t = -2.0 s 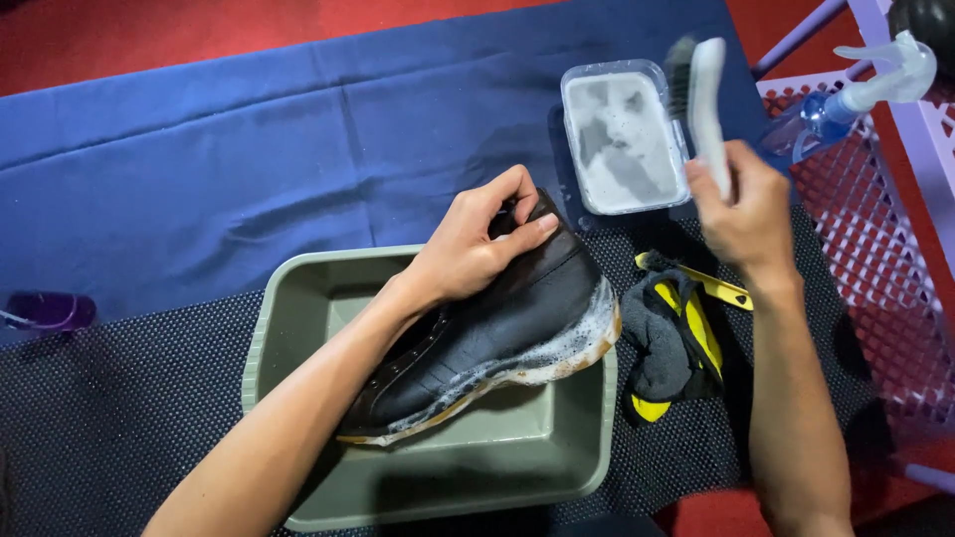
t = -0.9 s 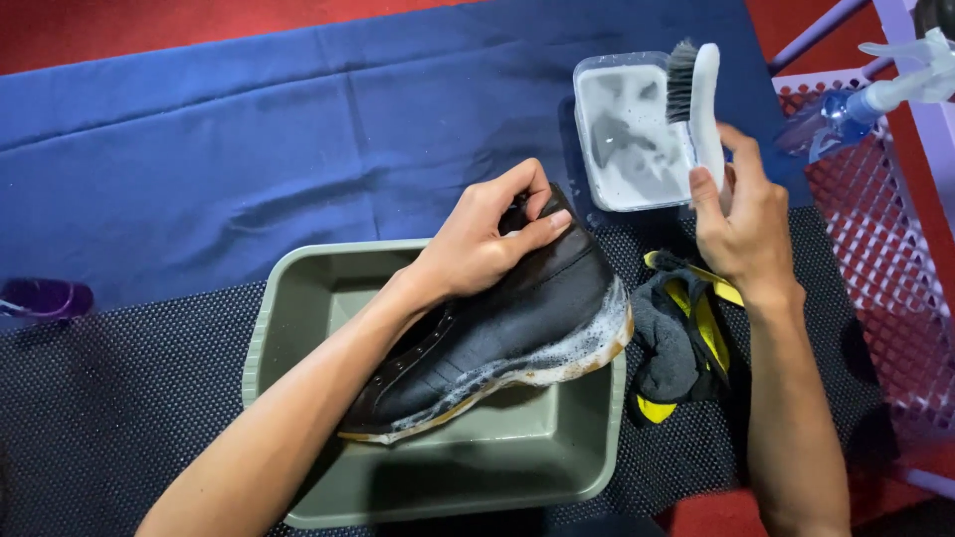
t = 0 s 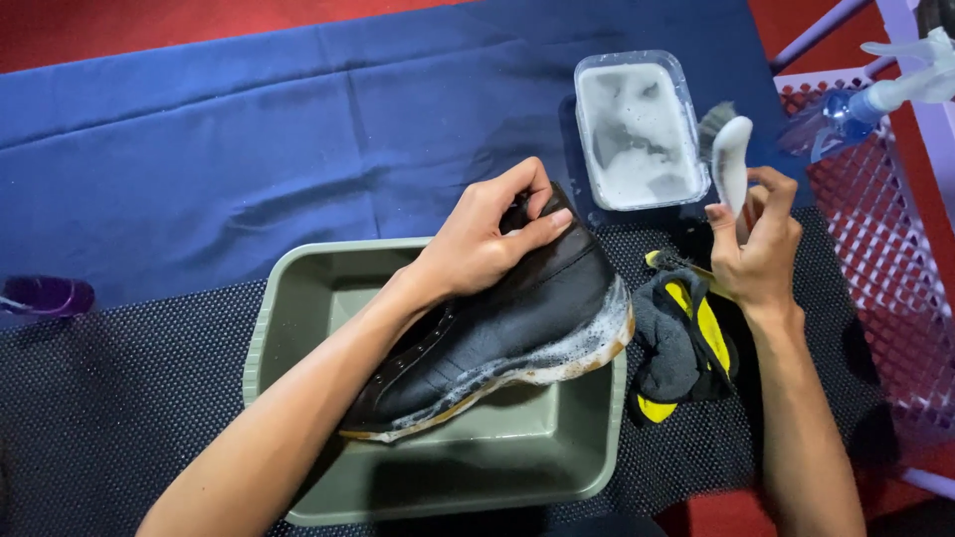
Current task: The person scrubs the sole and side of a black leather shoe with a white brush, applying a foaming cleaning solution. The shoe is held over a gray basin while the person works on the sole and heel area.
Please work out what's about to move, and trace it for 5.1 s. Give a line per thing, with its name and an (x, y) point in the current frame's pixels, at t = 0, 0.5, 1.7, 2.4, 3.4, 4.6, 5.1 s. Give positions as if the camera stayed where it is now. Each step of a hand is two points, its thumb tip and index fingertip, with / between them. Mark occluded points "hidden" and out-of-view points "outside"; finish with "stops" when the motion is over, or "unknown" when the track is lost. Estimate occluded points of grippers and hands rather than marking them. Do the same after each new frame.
white long-handled scrub brush: (734, 201) (737, 196) (692, 287) (669, 320) (686, 320) (731, 292) (763, 308)
right hand: (711, 205)/(739, 179) (723, 199)/(741, 178) (665, 301)/(660, 241) (649, 318)/(639, 260) (670, 331)/(675, 291) (674, 353)/(634, 337) (654, 377)/(606, 361)

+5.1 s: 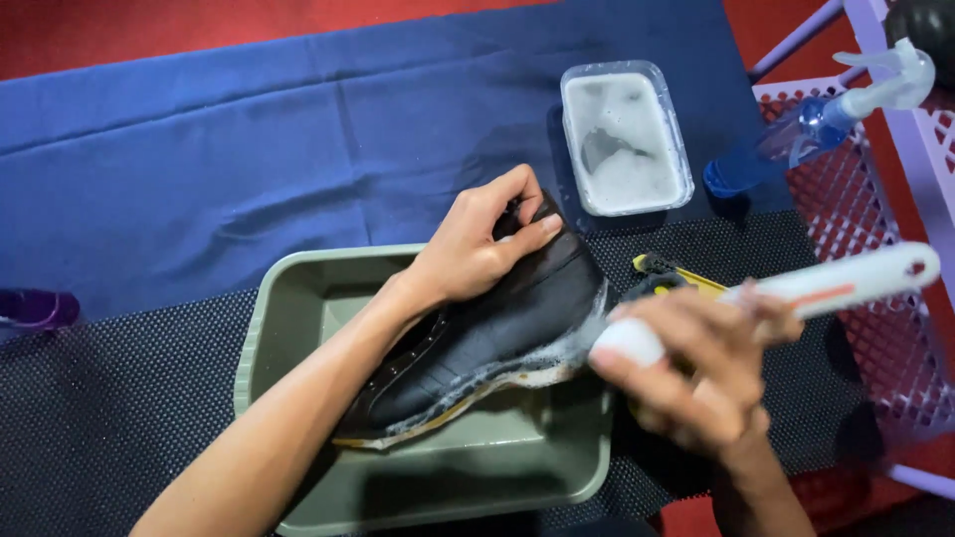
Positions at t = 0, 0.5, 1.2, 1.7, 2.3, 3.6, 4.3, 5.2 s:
white long-handled scrub brush: (746, 306) (743, 320) (709, 346) (729, 314) (749, 268) (691, 281) (672, 262) (688, 286)
right hand: (643, 374)/(596, 360) (606, 390)/(584, 388) (570, 402)/(555, 397) (618, 408)/(572, 373) (624, 372)/(603, 360) (648, 361)/(650, 334) (657, 319)/(647, 286) (653, 345)/(656, 318)

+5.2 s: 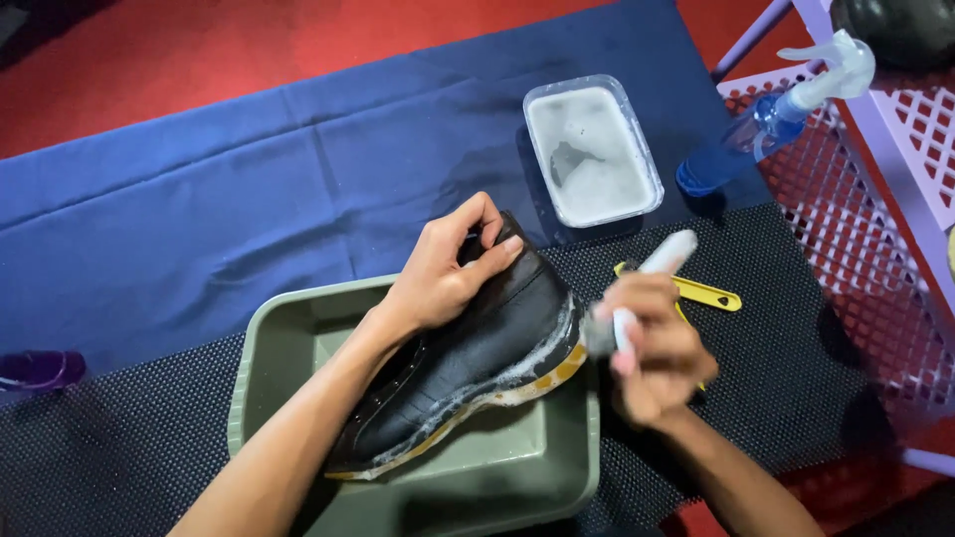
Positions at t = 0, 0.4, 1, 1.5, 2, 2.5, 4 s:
black leather shoe: (467, 351) (466, 349) (466, 349) (462, 351) (457, 338) (442, 359) (447, 354)
white long-handled scrub brush: (645, 291) (637, 300) (669, 299) (671, 298) (673, 283) (643, 263) (578, 334)
left hand: (516, 242)/(485, 245) (515, 241)/(485, 244) (516, 238)/(481, 244) (517, 238)/(482, 246) (498, 224)/(469, 232) (479, 226)/(460, 235) (487, 224)/(472, 221)
right hand: (617, 353)/(618, 325) (621, 359)/(628, 326) (598, 370)/(600, 350) (566, 391)/(552, 380) (547, 383)/(538, 379) (521, 355)/(508, 352) (476, 429)/(453, 437)

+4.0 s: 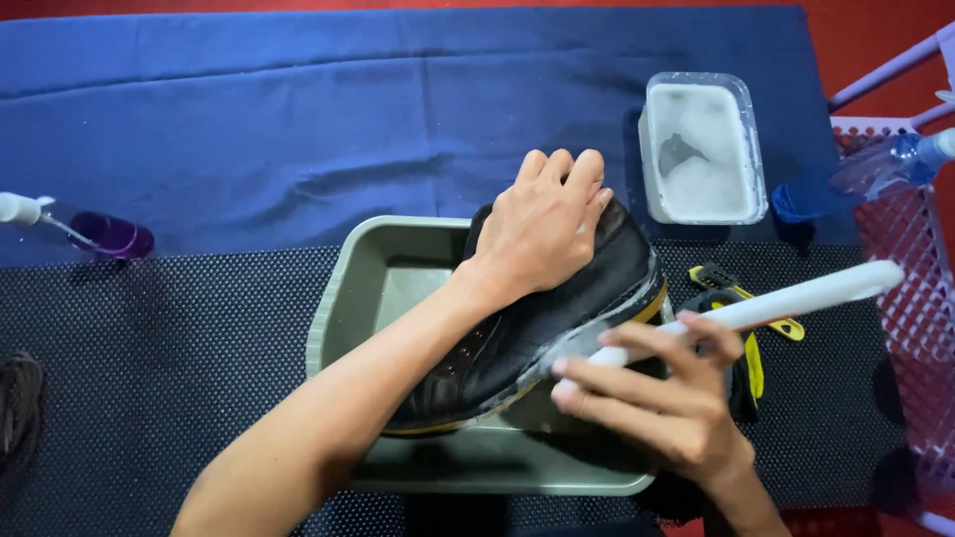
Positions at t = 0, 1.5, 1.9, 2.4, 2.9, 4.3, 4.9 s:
white long-handled scrub brush: (713, 322) (708, 337) (738, 330) (737, 329) (769, 318) (780, 245) (750, 259)
right hand: (577, 392)/(548, 395) (585, 380)/(555, 384) (595, 374)/(558, 376) (595, 377)/(568, 378) (626, 363)/(584, 364) (683, 318)/(650, 327) (672, 334)/(659, 321)

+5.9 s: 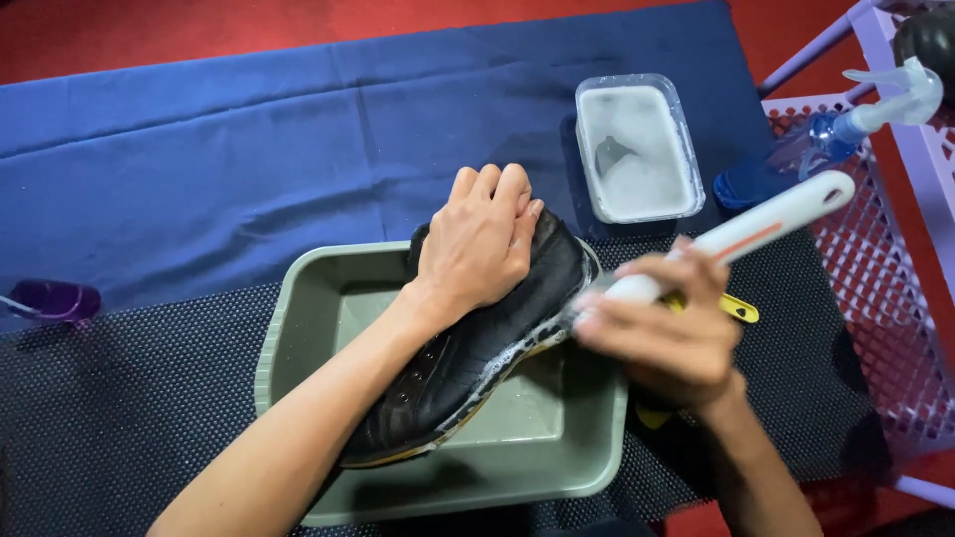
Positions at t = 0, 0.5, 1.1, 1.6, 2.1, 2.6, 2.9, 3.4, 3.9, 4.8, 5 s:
white long-handled scrub brush: (698, 252) (695, 252) (680, 298) (673, 303) (664, 317) (661, 310) (657, 318) (687, 270) (687, 241) (683, 255) (684, 254)
left hand: (536, 205)/(516, 213) (535, 207)/(517, 212) (534, 206)/(516, 206) (535, 206)/(516, 204) (535, 205)/(516, 204) (535, 203)/(517, 202) (535, 204)/(516, 203) (535, 205)/(516, 206) (562, 212)/(545, 204) (571, 222)/(540, 224) (571, 222)/(549, 226)
right hand: (593, 332)/(570, 343) (604, 341)/(574, 344) (579, 363)/(548, 368) (554, 376)/(529, 375) (531, 394)/(513, 392) (544, 393)/(520, 395) (533, 397)/(512, 401) (584, 351)/(558, 354) (628, 310)/(607, 318) (617, 320)/(607, 316) (615, 307)/(607, 307)

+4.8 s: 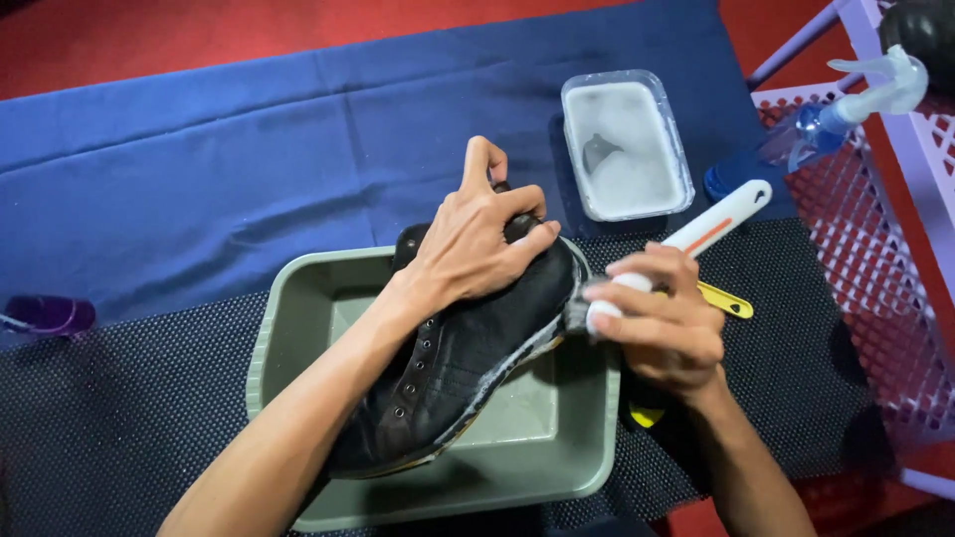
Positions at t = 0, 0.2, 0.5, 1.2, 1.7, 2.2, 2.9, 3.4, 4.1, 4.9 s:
black leather shoe: (460, 342) (462, 341) (463, 343) (491, 358) (491, 357) (493, 360) (498, 358) (497, 358) (499, 359) (491, 359)
white long-handled scrub brush: (670, 254) (671, 253) (669, 249) (698, 302) (702, 304) (698, 335) (676, 283) (665, 260) (670, 272) (748, 325)
left hand: (558, 223)/(528, 226) (558, 223)/(537, 228) (556, 221)/(526, 226) (586, 248)/(559, 272) (585, 245)/(562, 268) (588, 248)/(561, 274) (591, 249)/(562, 273) (592, 250)/(567, 275) (596, 247)/(568, 274) (588, 252)/(573, 271)
right hand: (606, 320)/(597, 316) (604, 307)/(596, 308) (611, 276)/(624, 257) (632, 378)/(655, 350) (645, 372)/(657, 360) (621, 353)/(654, 340) (636, 316)/(646, 280) (630, 310)/(631, 274) (636, 329)/(646, 296) (630, 407)/(589, 397)

